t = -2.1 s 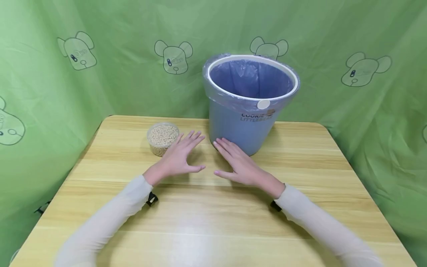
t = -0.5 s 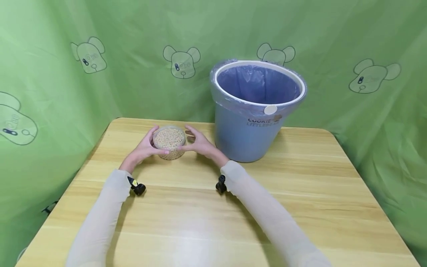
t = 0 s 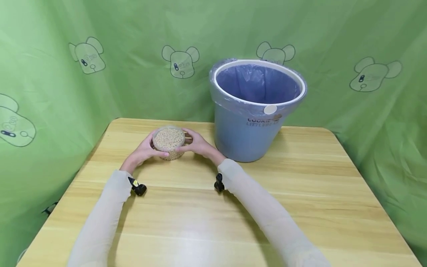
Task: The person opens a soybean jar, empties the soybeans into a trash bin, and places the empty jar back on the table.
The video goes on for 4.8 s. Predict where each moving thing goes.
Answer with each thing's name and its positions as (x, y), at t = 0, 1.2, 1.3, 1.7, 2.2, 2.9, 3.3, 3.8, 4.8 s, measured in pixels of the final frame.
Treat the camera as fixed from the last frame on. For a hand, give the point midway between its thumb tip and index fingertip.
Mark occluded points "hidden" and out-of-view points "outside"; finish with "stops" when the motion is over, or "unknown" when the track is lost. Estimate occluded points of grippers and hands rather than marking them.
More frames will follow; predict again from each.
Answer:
clear plastic soybean jar: (169, 144) (187, 136) (190, 137) (197, 141) (201, 144) (203, 143) (204, 154) (204, 146) (203, 145)
round translucent jar lid: (169, 138) (186, 129) (190, 130) (196, 135) (202, 139) (204, 136) (205, 147) (206, 139) (206, 139)
left hand: (176, 141) (194, 131) (197, 133) (206, 137) (211, 141) (213, 139) (213, 148) (215, 142) (216, 142)
right hand: (189, 139) (209, 131) (212, 133) (219, 137) (214, 138) (214, 136) (214, 146) (214, 139) (215, 136)

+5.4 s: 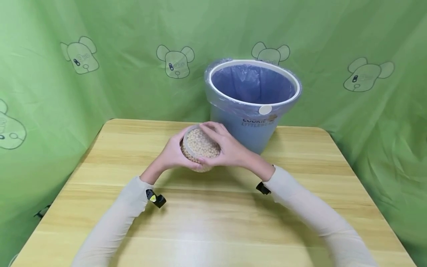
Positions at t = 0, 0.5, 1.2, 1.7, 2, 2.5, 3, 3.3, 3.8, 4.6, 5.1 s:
clear plastic soybean jar: (199, 150) (200, 153) (193, 148) (183, 137) (181, 133) (182, 128) (183, 125) (183, 124) (183, 124) (183, 120) (180, 112)
round translucent jar lid: (202, 143) (204, 146) (210, 142) (217, 153) (218, 163) (217, 172) (215, 176) stops
left hand: (210, 145) (212, 149) (205, 144) (194, 135) (190, 131) (190, 126) (191, 123) (192, 123) (191, 122) (192, 118) (189, 110)
right hand: (211, 142) (214, 144) (218, 140) (225, 154) (227, 165) (224, 173) (222, 176) (221, 176) (220, 167) (258, 107) (265, 104)

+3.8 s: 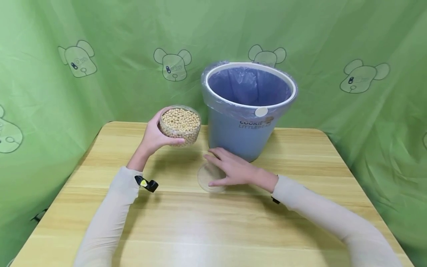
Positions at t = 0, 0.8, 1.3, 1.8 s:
clear plastic soybean jar: (180, 126) (180, 123) (177, 114) (173, 98)
left hand: (189, 124) (189, 120) (186, 112) (183, 94)
right hand: (218, 169) (254, 109) (261, 106) (260, 107)

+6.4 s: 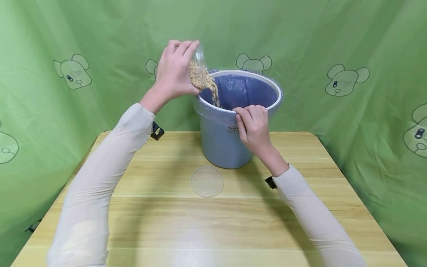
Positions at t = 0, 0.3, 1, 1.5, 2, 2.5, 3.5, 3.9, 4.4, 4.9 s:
clear plastic soybean jar: (194, 67) (195, 67) (199, 69) (202, 70) (205, 70) (207, 71) (212, 66) (216, 67) (216, 67) (216, 63)
left hand: (211, 68) (211, 68) (214, 72) (218, 71) (221, 72) (223, 73) (227, 65) (229, 62) (229, 63) (229, 58)

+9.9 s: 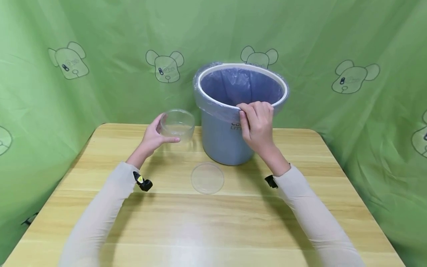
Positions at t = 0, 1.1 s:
clear plastic soybean jar: (177, 126) (179, 142)
left hand: (183, 126) (184, 138)

